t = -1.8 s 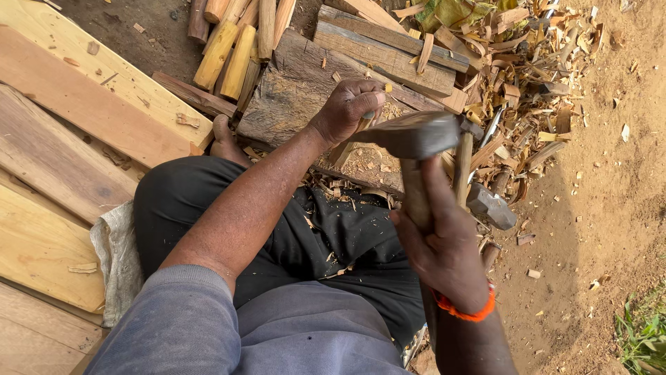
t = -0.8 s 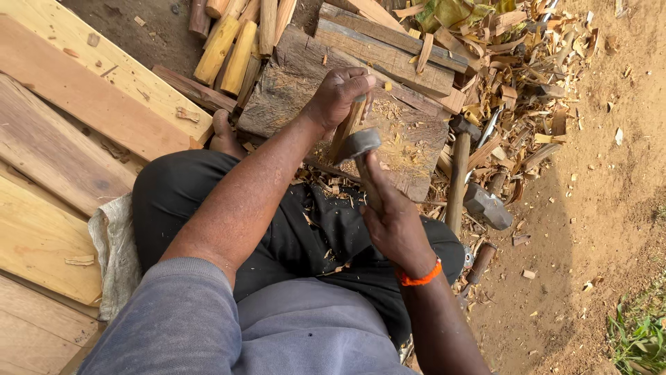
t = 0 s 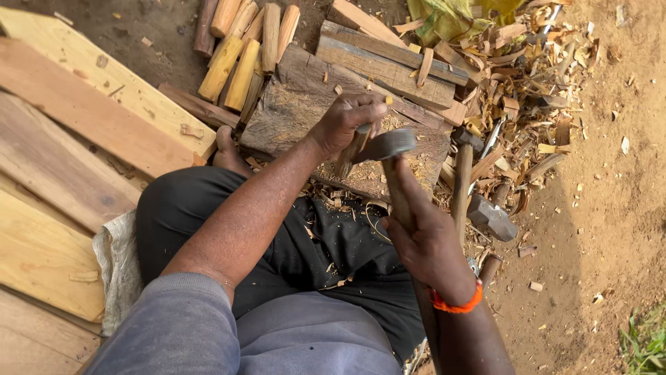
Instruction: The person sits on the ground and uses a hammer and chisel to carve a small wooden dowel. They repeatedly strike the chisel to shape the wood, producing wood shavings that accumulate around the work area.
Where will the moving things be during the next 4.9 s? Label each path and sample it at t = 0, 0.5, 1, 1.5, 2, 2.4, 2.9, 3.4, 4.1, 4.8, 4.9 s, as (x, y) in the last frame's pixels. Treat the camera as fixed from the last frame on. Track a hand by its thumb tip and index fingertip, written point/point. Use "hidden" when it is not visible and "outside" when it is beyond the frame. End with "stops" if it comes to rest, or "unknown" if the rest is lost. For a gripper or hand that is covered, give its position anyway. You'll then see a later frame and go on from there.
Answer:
steel adze with wooden handle: (395, 190) (442, 176) (450, 178) (434, 181) (412, 193) (413, 195) (449, 182) (425, 184) (393, 193) (409, 207) (404, 199)
short faceted wooden dowel: (352, 150) (354, 146) (355, 144) (352, 143) (348, 141) (354, 137) (356, 144) (357, 146) (359, 134) (353, 139) (355, 142)
left hand: (384, 105)/(374, 121) (388, 107)/(378, 123) (384, 103)/(378, 119) (381, 99)/(378, 113) (373, 92)/(363, 110) (370, 89)/(367, 99) (387, 106)/(376, 119) (390, 107)/(379, 119) (376, 86)/(367, 101) (370, 79)/(370, 109) (379, 94)/(373, 114)
right hand: (388, 216)/(409, 153) (414, 212)/(465, 141) (421, 216)/(470, 151) (409, 213)/(449, 154) (392, 219)/(422, 161) (394, 221)/(422, 165) (425, 216)/(467, 153) (407, 218)/(440, 157) (378, 217)/(398, 161) (393, 222)/(421, 172) (389, 221)/(415, 168)

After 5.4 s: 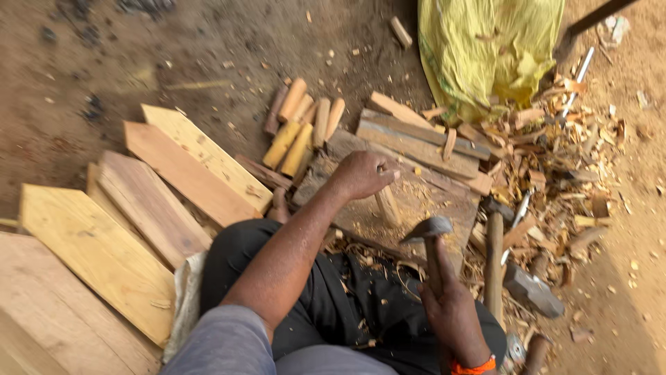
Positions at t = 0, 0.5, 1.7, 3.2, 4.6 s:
steel adze with wooden handle: (433, 262) (434, 273) (415, 261) (426, 243) (440, 239)
short faceted wooden dowel: (386, 198) (374, 165) (369, 204) (368, 211) (366, 206)
left hand: (400, 173)/(387, 171) (388, 178)/(395, 151) (379, 171)/(386, 187) (384, 186)/(386, 193) (380, 181)/(382, 187)
right hand: (425, 286)/(450, 240) (417, 289)/(444, 247) (405, 285)/(425, 237) (410, 274)/(440, 220) (418, 271)/(455, 218)

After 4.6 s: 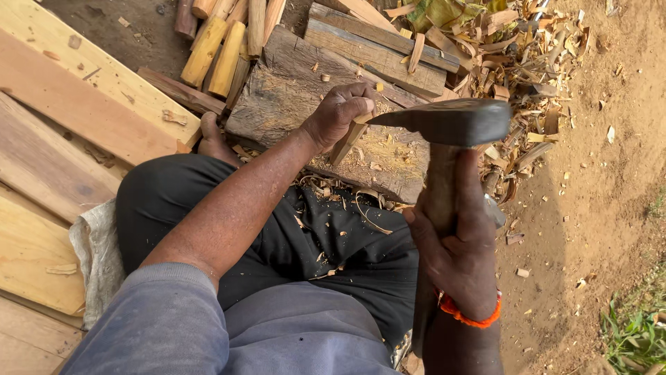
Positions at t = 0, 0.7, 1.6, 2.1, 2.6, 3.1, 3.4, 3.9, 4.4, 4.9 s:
steel adze with wooden handle: (441, 183) (375, 187) (370, 191) (422, 180) (457, 182) (433, 183) (403, 175) (380, 188) (394, 178) (386, 186)
short faceted wooden dowel: (350, 138) (350, 132) (347, 130) (351, 136) (349, 139) (348, 137) (349, 135) (348, 135) (344, 130) (339, 126)
left hand: (369, 106)/(370, 114) (365, 100)/(368, 106) (361, 94)/(360, 101) (367, 97)/(370, 113) (367, 103)/(371, 112) (363, 98)/(368, 109) (362, 95)/(367, 106) (362, 95)/(364, 106) (358, 90)/(361, 100) (349, 84)/(354, 92)
right hand: (411, 218)/(463, 159) (368, 214)/(387, 154) (367, 221)/(386, 167) (399, 216)/(437, 159) (419, 211)/(480, 149) (404, 215)/(450, 158) (384, 207)/(416, 145) (370, 215)/(391, 156) (379, 211)/(408, 156) (374, 217)/(397, 163)

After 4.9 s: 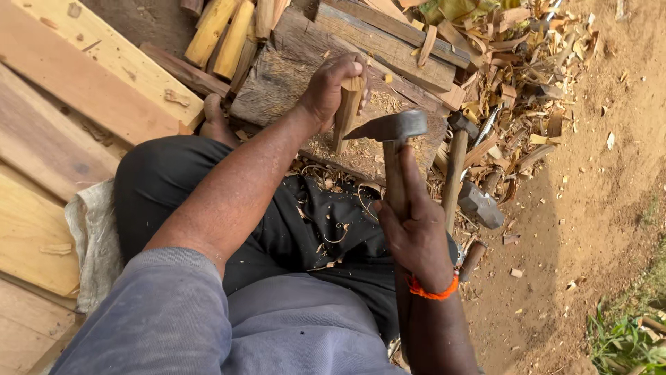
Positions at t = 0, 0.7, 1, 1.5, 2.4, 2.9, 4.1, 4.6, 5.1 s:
steel adze with wooden handle: (394, 177) (432, 174) (399, 169) (397, 171) (455, 178) (403, 170) (467, 181) (437, 172) (424, 172)
short faceted wooden dowel: (347, 114) (351, 121) (352, 122) (349, 120) (349, 129) (349, 124) (358, 124) (357, 131) (354, 130)
left hand: (360, 70)/(363, 79) (376, 84)/(374, 98) (376, 85)/(377, 96) (374, 82)/(375, 93) (378, 87)/(371, 105) (377, 77)/(368, 98) (376, 87)/(381, 105) (378, 95)/(380, 105) (380, 93)/(381, 104)
right hand: (380, 209)/(408, 154) (409, 213)/(455, 152) (395, 198)/(435, 132) (384, 196)/(418, 134) (425, 213)/(486, 150) (390, 204)/(424, 143) (429, 210)/(493, 152) (419, 203)/(481, 140) (404, 199)/(449, 137)

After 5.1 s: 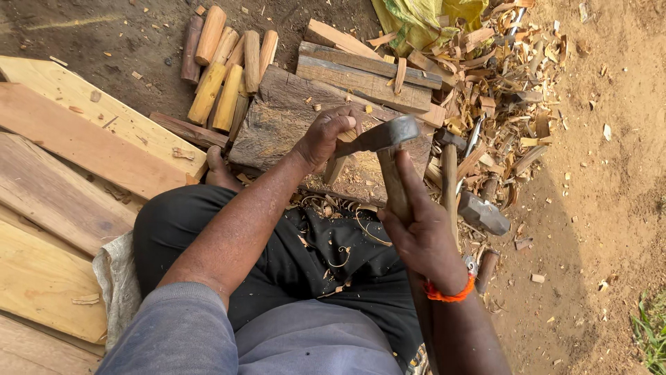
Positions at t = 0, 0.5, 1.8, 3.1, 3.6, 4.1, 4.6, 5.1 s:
steel adze with wooden handle: (393, 183) (385, 188) (362, 199) (417, 187) (389, 186) (370, 191) (357, 197) (355, 204)
short faceted wooden dowel: (337, 158) (336, 156) (331, 148) (330, 159) (329, 157) (330, 152) (326, 150) (324, 155)
left hand: (353, 123)/(357, 132) (350, 120)/(355, 130) (334, 111)/(340, 120) (340, 124)/(341, 134) (341, 122)/(343, 132) (337, 115)/(342, 124) stops
right hand: (384, 211)/(405, 149) (379, 213)/(399, 150) (360, 223)/(368, 167) (384, 219)/(411, 161) (379, 220)/(399, 162) (367, 223)/(378, 166) (356, 222)/(365, 166) (355, 226)/(359, 170)

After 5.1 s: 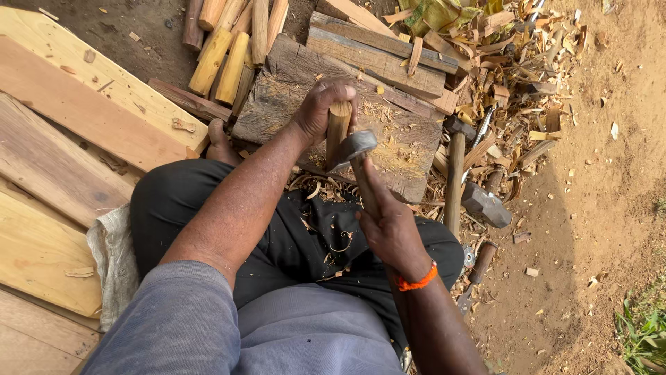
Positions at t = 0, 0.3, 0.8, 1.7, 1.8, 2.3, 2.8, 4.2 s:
steel adze with wooden handle: (366, 187) (404, 174) (389, 178) (390, 191) (392, 185) (412, 165) (410, 164) (376, 184)
right hand: (364, 210)/(375, 151) (390, 205)/(417, 146) (381, 212)/(402, 154) (378, 217)/(403, 164) (380, 212)/(406, 158) (396, 198)/(434, 132) (394, 197)/(422, 131) (369, 209)/(381, 151)

